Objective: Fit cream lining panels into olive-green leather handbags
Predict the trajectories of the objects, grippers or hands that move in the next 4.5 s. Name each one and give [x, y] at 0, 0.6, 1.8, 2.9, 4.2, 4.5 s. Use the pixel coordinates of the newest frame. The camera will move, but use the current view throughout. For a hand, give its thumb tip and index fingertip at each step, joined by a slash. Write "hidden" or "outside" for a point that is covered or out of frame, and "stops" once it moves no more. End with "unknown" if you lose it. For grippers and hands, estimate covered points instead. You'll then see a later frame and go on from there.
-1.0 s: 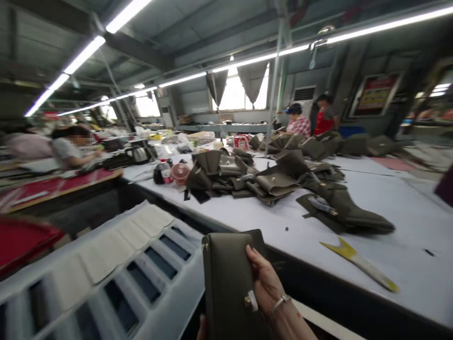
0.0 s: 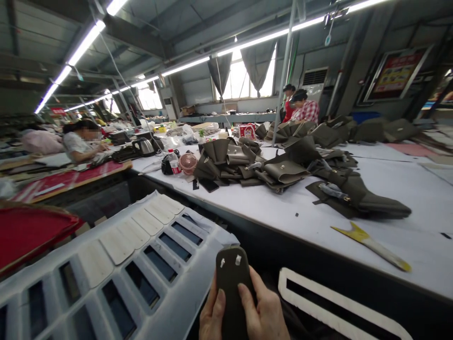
olive-green leather handbag: [233, 295] [247, 307] [251, 314] [247, 315] [250, 339] [236, 326]
left hand: [219, 286]/[221, 270] [227, 270]/[234, 261] [237, 269]/[242, 263] [227, 272]/[235, 265] unknown
right hand: [241, 283]/[238, 262] [261, 278]/[250, 267] [255, 280]/[254, 274] [251, 269]/[248, 274] [260, 284]/[263, 262] [252, 298]/[249, 283]

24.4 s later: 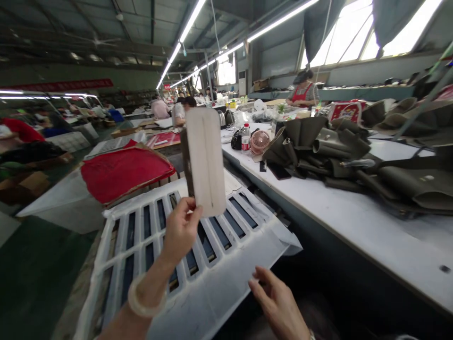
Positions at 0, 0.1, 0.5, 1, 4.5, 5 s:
cream lining panel with olive divider: [205, 162] [262, 189] hidden hidden hidden outside
left hand: [201, 208]/[200, 206] [241, 238]/[243, 237] unknown
right hand: [252, 279]/[257, 269] [278, 267]/[291, 237] outside unknown

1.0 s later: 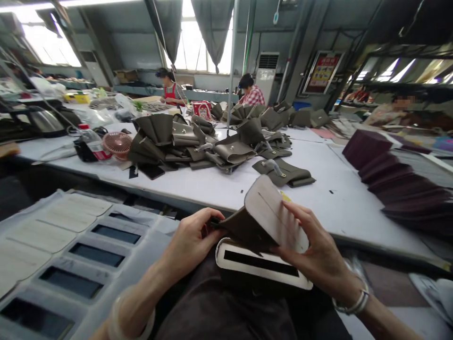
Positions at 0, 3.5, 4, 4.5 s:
olive-green leather handbag: [258, 281] [239, 245] [244, 241] [253, 246]
cream lining panel with olive divider: [273, 215] [240, 248] [242, 248] [262, 264]
right hand: [277, 241]/[283, 204] [245, 256]/[239, 247] [263, 245]/[263, 253] [262, 239]/[265, 248]

